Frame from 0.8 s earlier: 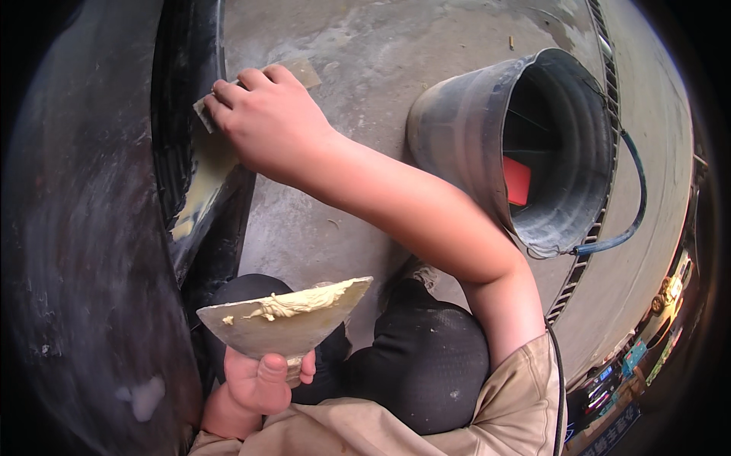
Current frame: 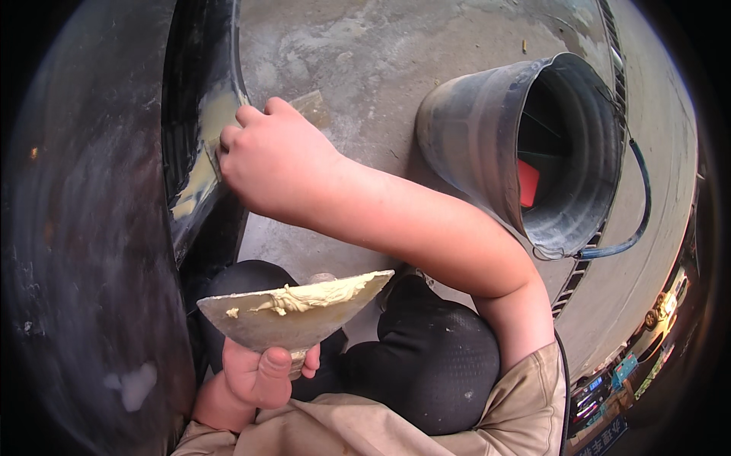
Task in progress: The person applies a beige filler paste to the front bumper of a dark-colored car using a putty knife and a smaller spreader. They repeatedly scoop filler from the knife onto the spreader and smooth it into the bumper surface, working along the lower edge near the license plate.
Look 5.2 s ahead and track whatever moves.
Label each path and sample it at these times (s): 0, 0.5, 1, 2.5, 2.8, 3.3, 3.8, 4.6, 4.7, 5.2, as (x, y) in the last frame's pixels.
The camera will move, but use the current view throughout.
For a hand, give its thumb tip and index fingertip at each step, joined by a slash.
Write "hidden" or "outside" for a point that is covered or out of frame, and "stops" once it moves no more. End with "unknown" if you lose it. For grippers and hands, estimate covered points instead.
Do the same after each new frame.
wide putty knife with handle: (292, 318) (290, 320) (261, 320) (293, 334) (289, 333) (265, 329) (310, 335) (218, 286) (214, 284) (223, 297)
flat rectangular metal spreader: (280, 123) (223, 180) (352, 303) (187, 204) (241, 167) (356, 283) (252, 152) (330, 242) (318, 241) (330, 254)
left hand: (271, 353)/(305, 307) (279, 359)/(301, 309) (265, 350)/(297, 314) (279, 369)/(291, 305) (276, 364)/(292, 307) (257, 354)/(288, 315) (295, 361)/(320, 343) (246, 319)/(291, 299) (249, 319)/(296, 302) (259, 325)/(286, 282)
right hand: (247, 170)/(248, 160) (251, 200)/(229, 177) (394, 279)/(336, 284) (232, 221)/(229, 218) (277, 185)/(229, 172) (391, 262)/(341, 279) (286, 175)/(252, 137) (318, 300)/(277, 272) (317, 301)/(271, 267) (320, 300)/(279, 274)

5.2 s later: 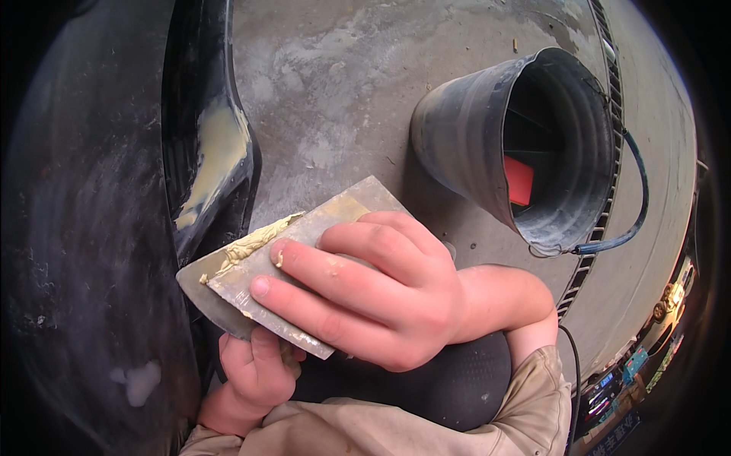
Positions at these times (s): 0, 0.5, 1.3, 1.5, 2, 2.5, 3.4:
wide putty knife with handle: (224, 302) (325, 336) (318, 325) (315, 326) (360, 354) (361, 351) (302, 320)
flat rectangular metal spreader: (320, 258) (333, 160) (291, 143) (290, 150) (236, 172) (212, 183) (300, 153)
left hand: (258, 328)/(284, 288) (305, 370)/(321, 336) (305, 355)/(324, 322) (298, 356)/(322, 323) (326, 374)/(352, 325) (331, 371)/(351, 323) (295, 353)/(316, 320)
right hand: (313, 302)/(271, 276) (358, 173)/(330, 142) (301, 178)/(269, 184) (298, 188)/(267, 192) (251, 196)/(218, 222) (234, 198)/(203, 237) (310, 182)/(283, 157)

